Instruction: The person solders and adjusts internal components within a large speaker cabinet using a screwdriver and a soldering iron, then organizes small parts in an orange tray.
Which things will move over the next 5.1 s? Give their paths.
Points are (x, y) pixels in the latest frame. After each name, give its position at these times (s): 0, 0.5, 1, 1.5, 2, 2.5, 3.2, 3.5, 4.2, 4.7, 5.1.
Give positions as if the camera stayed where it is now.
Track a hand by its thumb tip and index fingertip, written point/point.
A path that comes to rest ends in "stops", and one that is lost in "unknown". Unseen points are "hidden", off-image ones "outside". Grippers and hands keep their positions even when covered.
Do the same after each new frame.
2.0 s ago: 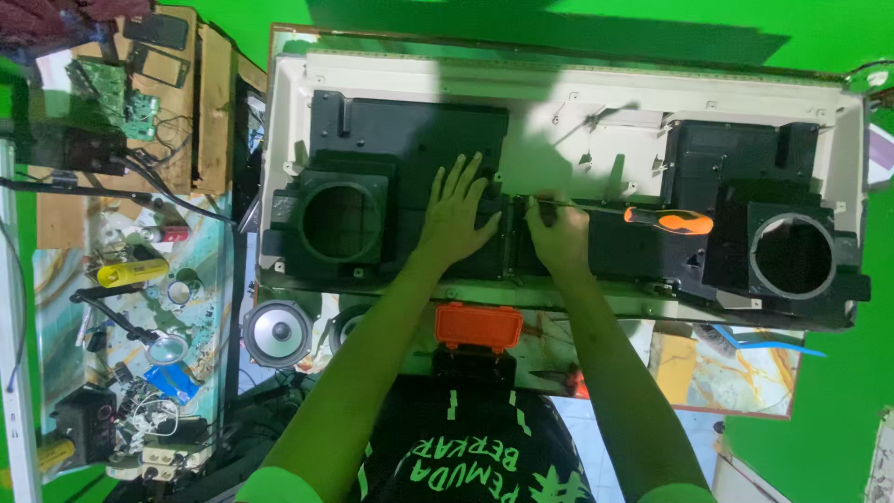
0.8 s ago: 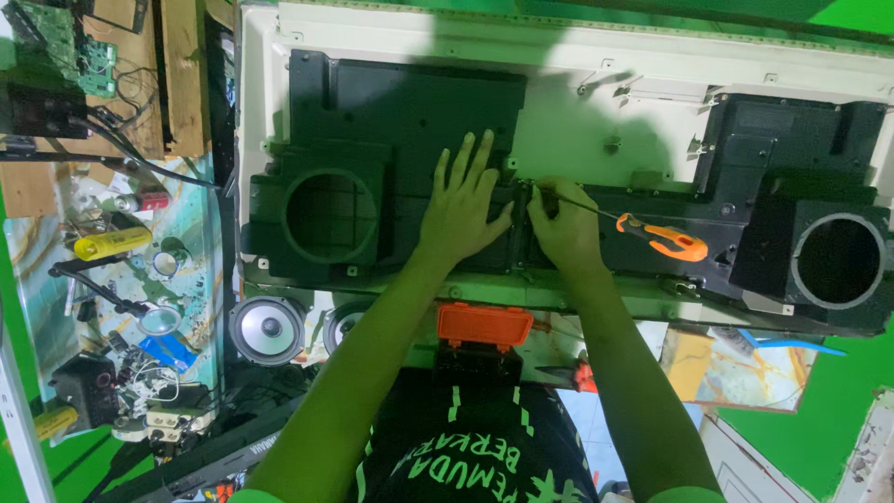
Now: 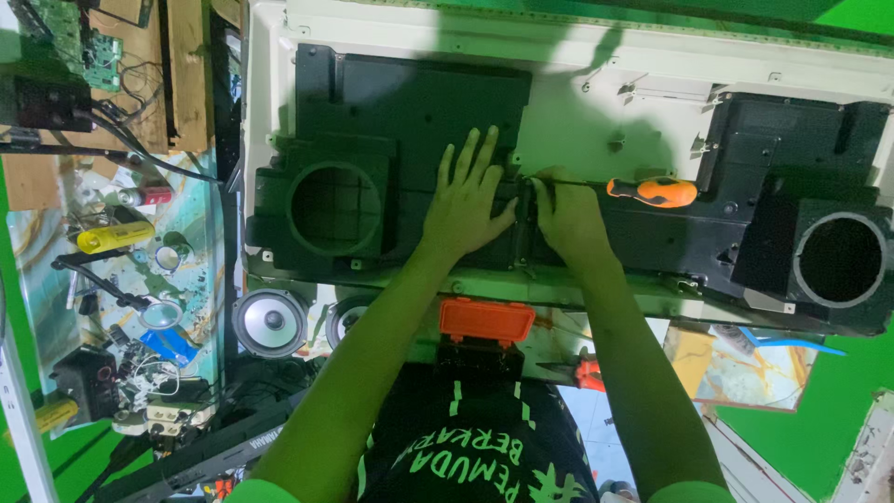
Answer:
orange and black screwdriver: (640, 190) (635, 187) (621, 209) (604, 189) (600, 175) (605, 187) (594, 196) (590, 199) (597, 194) (601, 181) (610, 182)
left hand: (512, 205)/(495, 176) (511, 203)/(494, 176) (513, 201)/(495, 170) (507, 197)/(504, 159) (610, 229)/(626, 155) (605, 215)/(621, 159) (584, 212)/(604, 164) (578, 215)/(589, 168) (584, 206)/(597, 168) (586, 197)/(598, 163) (585, 198)/(595, 157)
right hand: (537, 185)/(539, 177) (537, 185)/(539, 173) (536, 189)/(536, 177) (538, 187)/(539, 175) (542, 196)/(538, 176) (590, 199)/(592, 168) (618, 206)/(615, 176) (581, 212)/(610, 179) (617, 204)/(623, 170) (622, 203)/(630, 160) (603, 197)/(639, 161)

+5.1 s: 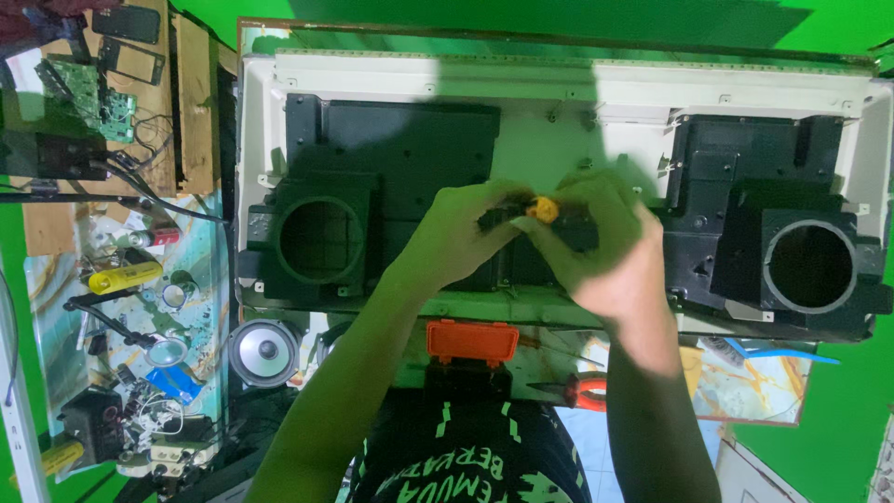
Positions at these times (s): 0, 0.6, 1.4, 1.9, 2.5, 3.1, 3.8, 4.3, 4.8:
orange and black screwdriver: (541, 210) (535, 209) (536, 219) (527, 223) (540, 222) (528, 213) (533, 219) (537, 215) (533, 224)
left hand: (526, 224)/(531, 187) (520, 226)/(535, 195) (517, 239)/(531, 208) (519, 229)/(532, 203) (525, 239)/(536, 201) (523, 223)/(534, 184) (529, 225)/(542, 198) (526, 223)/(536, 202) (531, 222)/(532, 204)
right hand: (531, 224)/(556, 190) (530, 221)/(542, 187) (536, 230)/(536, 201) (529, 231)/(526, 197) (542, 231)/(536, 202) (536, 224)/(536, 194) (543, 236)/(534, 197) (547, 236)/(536, 201) (546, 233)/(535, 215)

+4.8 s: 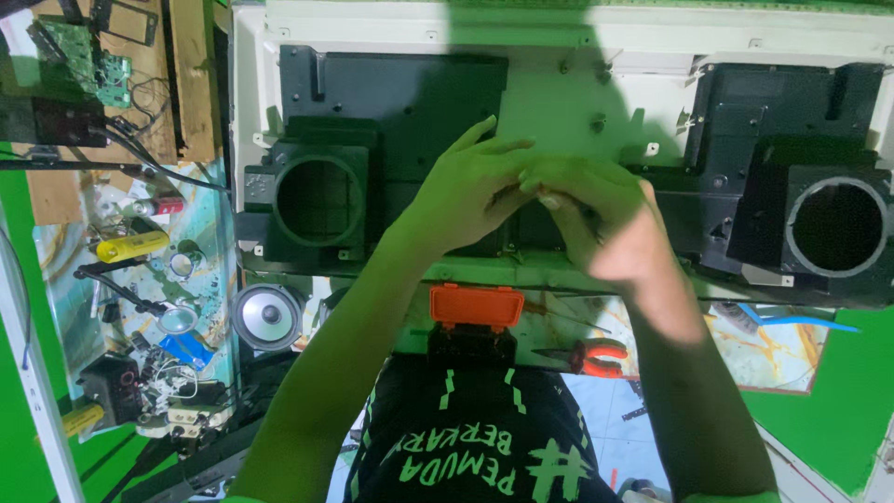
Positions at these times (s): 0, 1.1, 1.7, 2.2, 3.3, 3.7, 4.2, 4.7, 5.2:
orange and black screwdriver: (539, 190) hidden hidden hidden (475, 189) (434, 291) (381, 399) (413, 389) (450, 325)
left hand: (537, 189)/(539, 170) (533, 181)/(540, 163) (542, 184)/(554, 161) (536, 188)/(541, 170) (508, 204)/(491, 225) (455, 309)/(449, 316) (398, 421)/(398, 414) (413, 405)/(414, 384) (442, 334)/(448, 308)
right hand: (553, 198)/(541, 179) (545, 171)/(542, 150) (555, 169)/(552, 148) (542, 174)/(544, 154) (588, 236)/(582, 254) (576, 321)/(572, 307) (524, 433)/(518, 432) (486, 424)/(487, 418) (490, 327)/(476, 310)

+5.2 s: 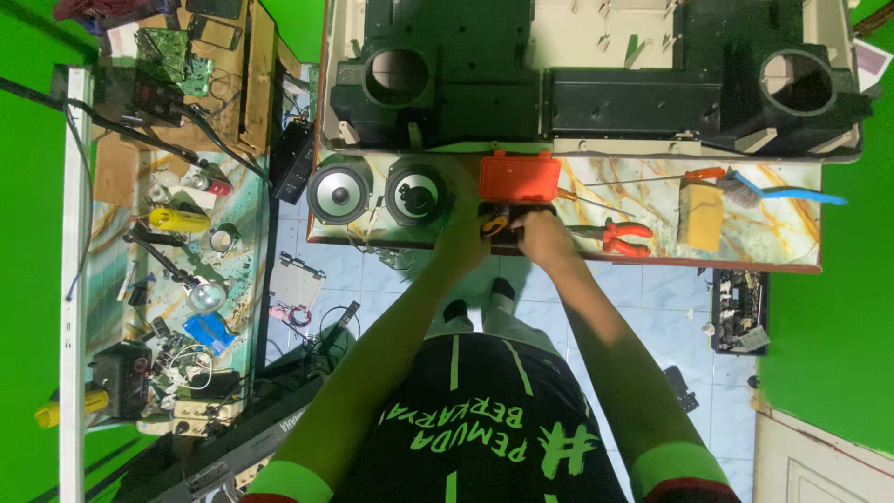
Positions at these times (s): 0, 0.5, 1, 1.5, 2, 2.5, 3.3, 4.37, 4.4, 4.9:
orange and black screwdriver: (493, 225) (497, 220) (493, 228) (492, 272) (482, 260) (502, 231) (671, 182) (692, 149) stops
left hand: (486, 234)/(491, 208) (484, 232)/(486, 217) (505, 241)/(489, 213) (492, 246)/(495, 235) (470, 236)/(480, 244) (487, 206)/(492, 219) (507, 142)/(510, 138) (510, 131)/(513, 122) (511, 128)/(514, 118) (511, 138)/(517, 137)
right hand: (527, 236)/(513, 225) (515, 219)/(508, 214) (518, 227)/(517, 214) (502, 251)/(502, 237) (490, 259)/(486, 242) (471, 280)/(471, 269) (549, 166)/(546, 165) (560, 132)/(558, 127) stops

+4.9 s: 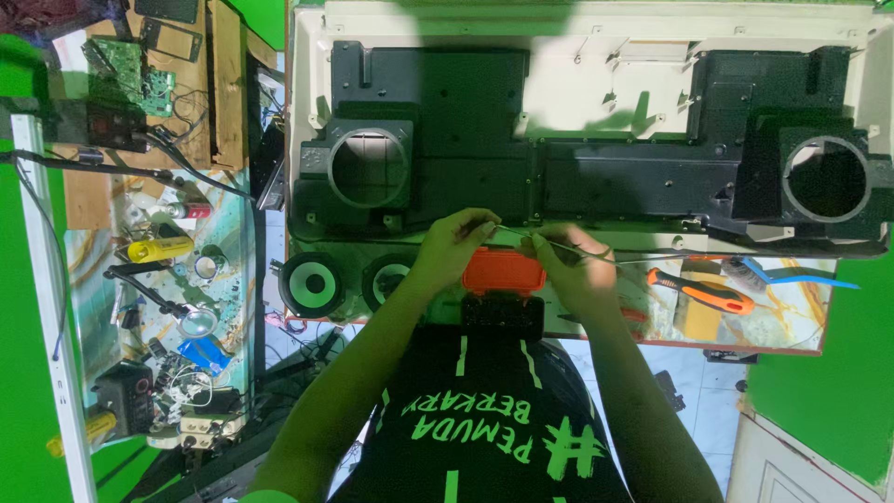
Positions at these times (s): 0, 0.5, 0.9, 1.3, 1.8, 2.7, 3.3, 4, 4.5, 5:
orange and black screwdriver: (682, 286) (680, 265) (674, 264) (684, 270) (637, 247) (592, 248) (588, 247) (564, 231) (548, 226) (524, 232)
left hand: (488, 228)/(497, 222) (485, 231)/(491, 224) (482, 228)/(491, 220) (463, 225)/(468, 207) (460, 233)/(464, 221) (474, 244)/(478, 226) (475, 246)/(480, 229) (475, 247)/(478, 227) (475, 219)/(482, 191) (513, 248)/(527, 213)
right hand: (535, 247)/(534, 237) (532, 242)/(528, 231) (529, 244)/(528, 233) (552, 237)/(553, 231) (522, 230)/(527, 226) (506, 230)/(510, 222) (507, 236)/(508, 223) (500, 230)/(505, 223) (502, 236)/(501, 222) (511, 246)/(496, 219)

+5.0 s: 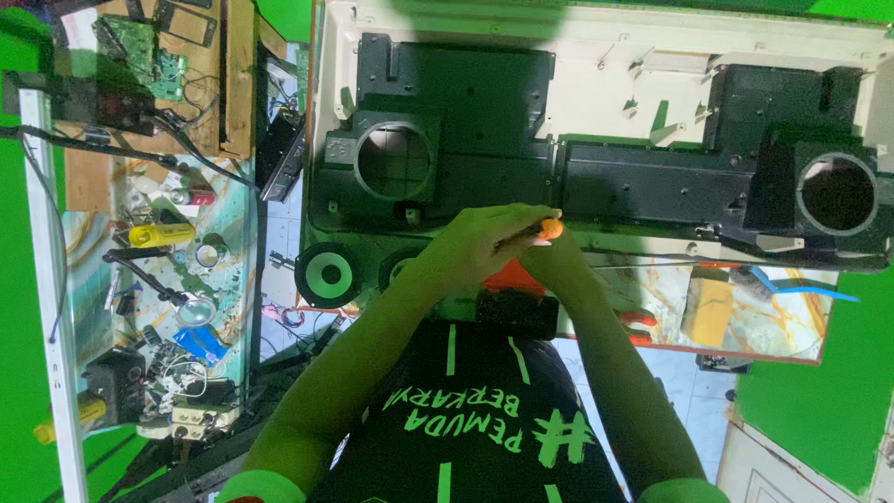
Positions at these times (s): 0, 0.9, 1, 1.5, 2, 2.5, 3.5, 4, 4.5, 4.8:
orange and black screwdriver: (545, 229) (526, 224) (521, 219) (519, 223) (524, 216) (518, 226) (528, 222) stops
left hand: (539, 244)/(555, 209) (516, 239)/(521, 210) (509, 235)/(519, 207) (521, 239)/(505, 204) (517, 240)/(522, 202) (518, 235)/(525, 217) (515, 236)/(526, 210) (519, 235)/(526, 210) (520, 239)/(529, 215) (518, 234)/(525, 221)
right hand: (526, 243)/(512, 214) (524, 239)/(540, 207) (536, 244)/(535, 213) (519, 233)/(528, 218) (541, 226)/(535, 207) (539, 236)/(524, 219) (532, 236)/(528, 209) (532, 232)/(525, 210) (541, 235)/(534, 206) (541, 237)/(533, 207)

